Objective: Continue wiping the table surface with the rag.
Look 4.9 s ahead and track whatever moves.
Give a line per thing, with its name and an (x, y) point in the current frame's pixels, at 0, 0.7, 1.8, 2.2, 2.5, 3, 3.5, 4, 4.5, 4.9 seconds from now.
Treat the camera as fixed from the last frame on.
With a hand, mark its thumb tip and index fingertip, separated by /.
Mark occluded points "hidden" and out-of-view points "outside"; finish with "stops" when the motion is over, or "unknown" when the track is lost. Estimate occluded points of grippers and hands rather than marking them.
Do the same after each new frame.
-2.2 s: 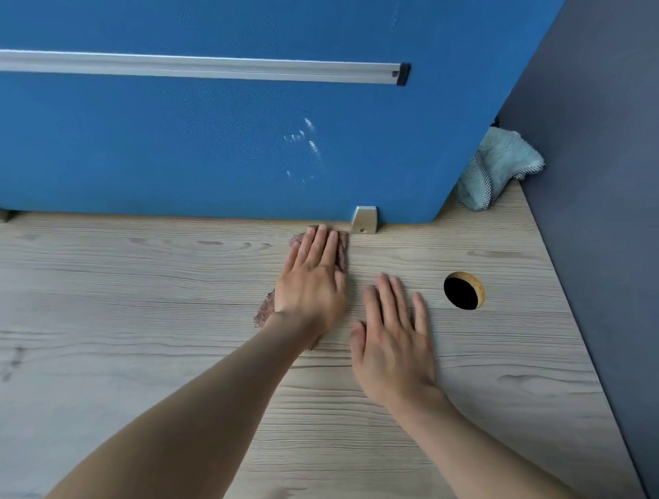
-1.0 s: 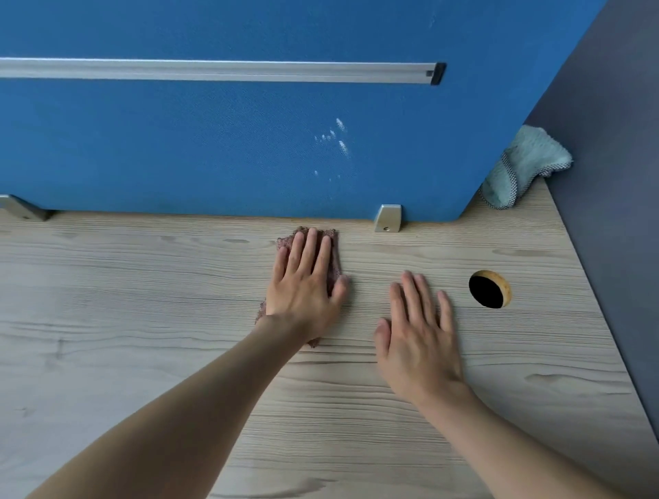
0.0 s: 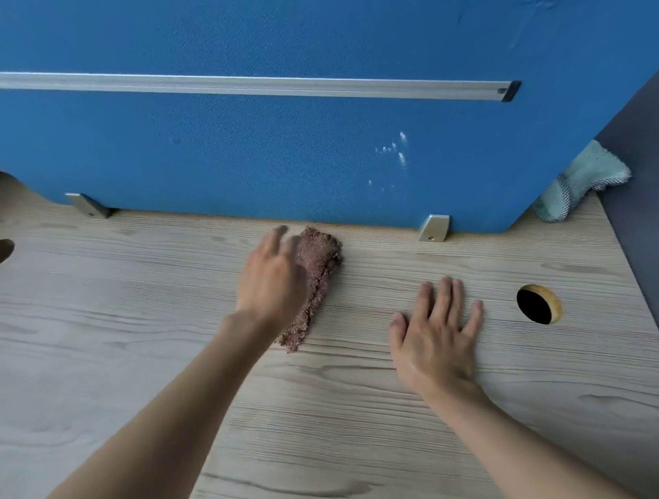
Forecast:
pinkish-brown rag: (307, 283) (330, 287) (302, 300) (304, 313) (313, 331) (291, 339) (317, 388) (315, 431) (271, 452) outside
left hand: (295, 261)/(293, 233) (348, 279)/(344, 240) (315, 291)/(304, 253) (316, 303)/(307, 264) (325, 329)/(321, 287) (304, 333)/(293, 290) (336, 387)/(324, 336) (329, 433)/(322, 377) (290, 442)/(272, 383) (287, 498)/(272, 430)
right hand: (401, 313)/(430, 290) (402, 314)/(430, 288) (391, 341)/(400, 305) (391, 341)/(400, 305) (391, 341)/(400, 306) (392, 343)/(401, 307) (378, 417)/(381, 365) (377, 416)/(380, 366) (371, 456)/(376, 398) outside/(360, 444)

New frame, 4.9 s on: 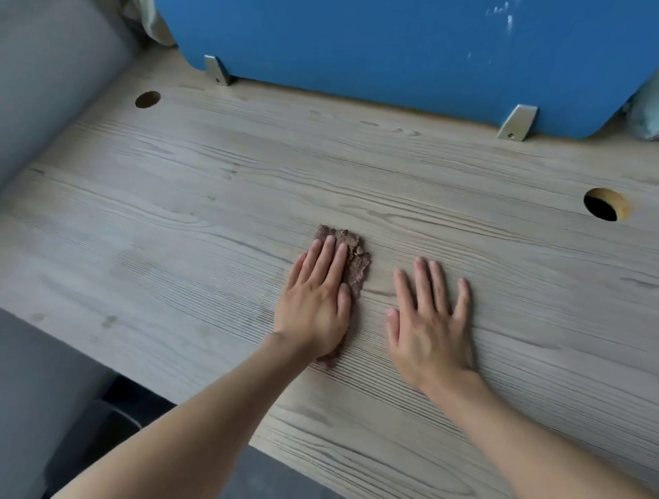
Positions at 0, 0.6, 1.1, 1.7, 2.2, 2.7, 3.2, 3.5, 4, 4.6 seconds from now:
pinkish-brown rag: (329, 291) (334, 350) (308, 359) (286, 381) (247, 340) (250, 323) (271, 317) (281, 302) (284, 283) (287, 254)
left hand: (344, 284)/(339, 244) (353, 350)/(351, 302) (322, 357)/(322, 311) (307, 386)/(306, 334) (260, 337)/(263, 292) (271, 322)/(267, 277) (288, 318)/(291, 273) (297, 303)/(296, 259) (299, 280)/(303, 240) (304, 255)/(302, 218)
right hand: (394, 310)/(405, 275) (395, 311)/(406, 276) (358, 350)/(370, 308) (358, 348)/(372, 313) (332, 328)/(351, 286) (343, 295)/(361, 260) (343, 298)/(362, 264) (343, 300)/(362, 269) (349, 262)/(362, 235) (351, 264)/(364, 234)

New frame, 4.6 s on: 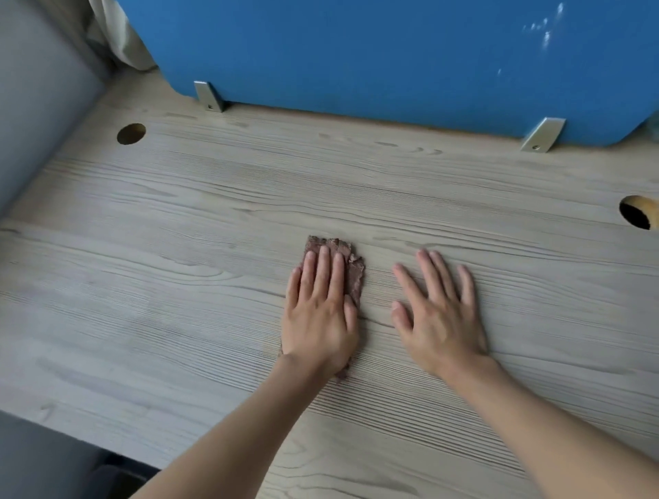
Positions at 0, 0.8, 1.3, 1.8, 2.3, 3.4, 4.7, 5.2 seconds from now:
pinkish-brown rag: (327, 300) (345, 275) (354, 265) (354, 239) (355, 214) (376, 176) (360, 168) (349, 177)
left hand: (348, 300)/(336, 257) (366, 276)/(359, 235) (370, 267)/(369, 229) (368, 238)/(368, 201) (371, 209)/(364, 176) (392, 169)/(389, 138) (376, 162)/(373, 133) (363, 171)/(363, 142)
right hand: (399, 303)/(403, 266) (406, 261)/(418, 233) (408, 242)/(417, 230) (414, 231)/(425, 205) (414, 210)/(420, 187) (414, 210)/(420, 188) (387, 215)/(405, 191) (385, 215)/(405, 191)

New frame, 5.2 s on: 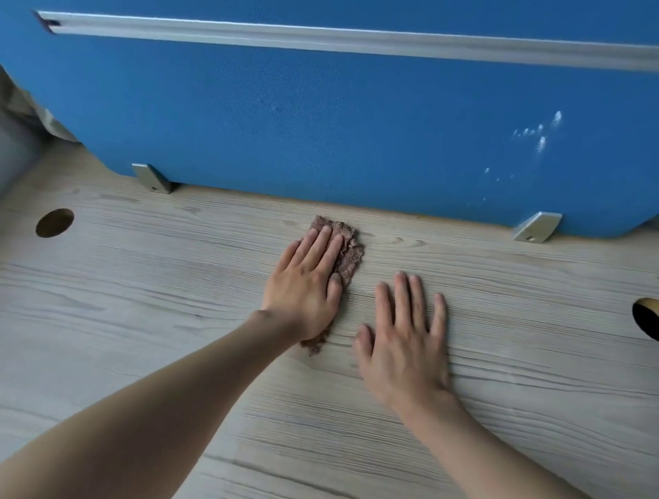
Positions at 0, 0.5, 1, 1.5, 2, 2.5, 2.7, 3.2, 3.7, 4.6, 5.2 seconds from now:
pinkish-brown rag: (319, 278) (291, 271) (278, 281) (274, 334) (260, 394) (239, 430) (222, 416) (206, 498) outside outside outside
left hand: (335, 275)/(334, 234) (307, 263)/(300, 224) (292, 275)/(282, 236) (291, 330)/(280, 283) (276, 390)/(270, 338) (258, 427)/(255, 368) (239, 414)/(229, 359) (229, 497)/(224, 429) outside/(205, 464) outside outside
right hand: (364, 328)/(386, 291) (365, 327)/(387, 290) (365, 327)/(387, 290) (367, 328)/(387, 291) (311, 381)/(326, 333) (306, 388)/(323, 339) (272, 449)/(289, 386) (274, 445)/(291, 382) (270, 450)/(289, 389) (214, 495)/(236, 428) (185, 484)/(203, 420)

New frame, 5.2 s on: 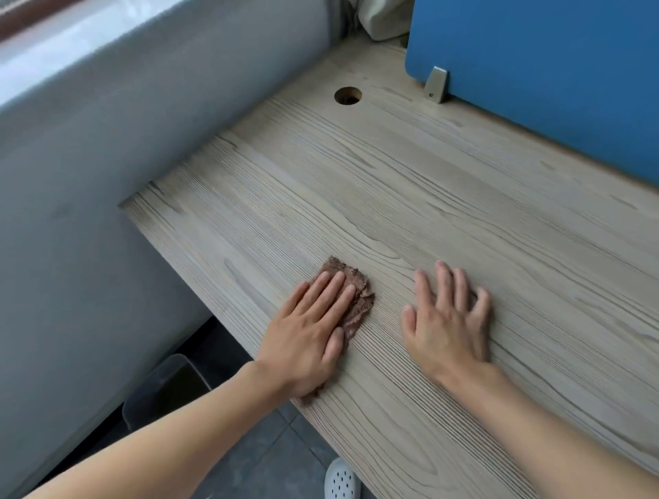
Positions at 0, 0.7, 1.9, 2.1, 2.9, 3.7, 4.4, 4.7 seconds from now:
pinkish-brown rag: (325, 322) (334, 296) (366, 258) (366, 241) (393, 230) (412, 212) (426, 209) (434, 203)
left hand: (340, 326)/(348, 284) (354, 302)/(363, 260) (384, 262)/(396, 226) (382, 245)/(395, 212) (411, 231)/(426, 201) (429, 215)/(443, 184) (445, 212)/(461, 184) (455, 209)/(468, 181)
right hand: (413, 303)/(425, 275) (421, 284)/(438, 253) (444, 256)/(462, 235) (449, 249)/(461, 234) (456, 245)/(472, 224) (476, 222)/(485, 207) (481, 216)/(488, 199) (485, 209)/(501, 189)

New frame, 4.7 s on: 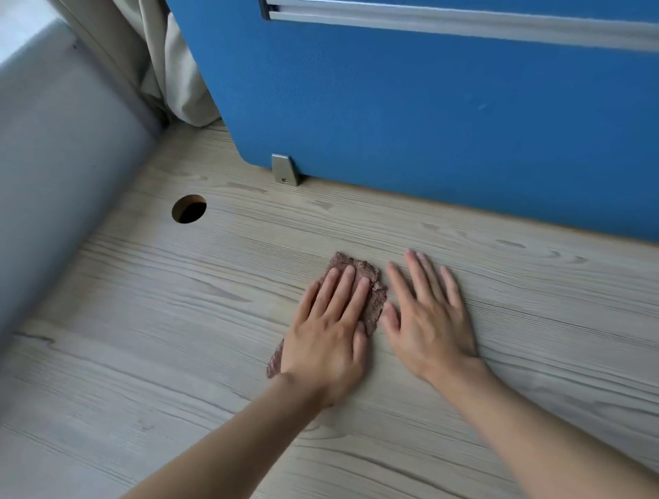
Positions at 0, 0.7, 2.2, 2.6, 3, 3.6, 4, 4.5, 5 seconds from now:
pinkish-brown rag: (334, 323) (336, 276) (344, 239) (326, 238) (317, 250) (299, 245) (289, 261) (268, 264) (260, 280)
left hand: (358, 325)/(359, 279) (361, 270)/(357, 228) (358, 231)/(358, 196) (342, 232)/(342, 197) (335, 249)/(336, 213) (314, 242)/(313, 205) (304, 257)/(302, 218) (283, 257)/(278, 218) (276, 272)/(269, 232)
right hand: (389, 306)/(396, 268) (389, 306)/(396, 266) (365, 300)/(378, 264) (342, 308)/(362, 267) stops

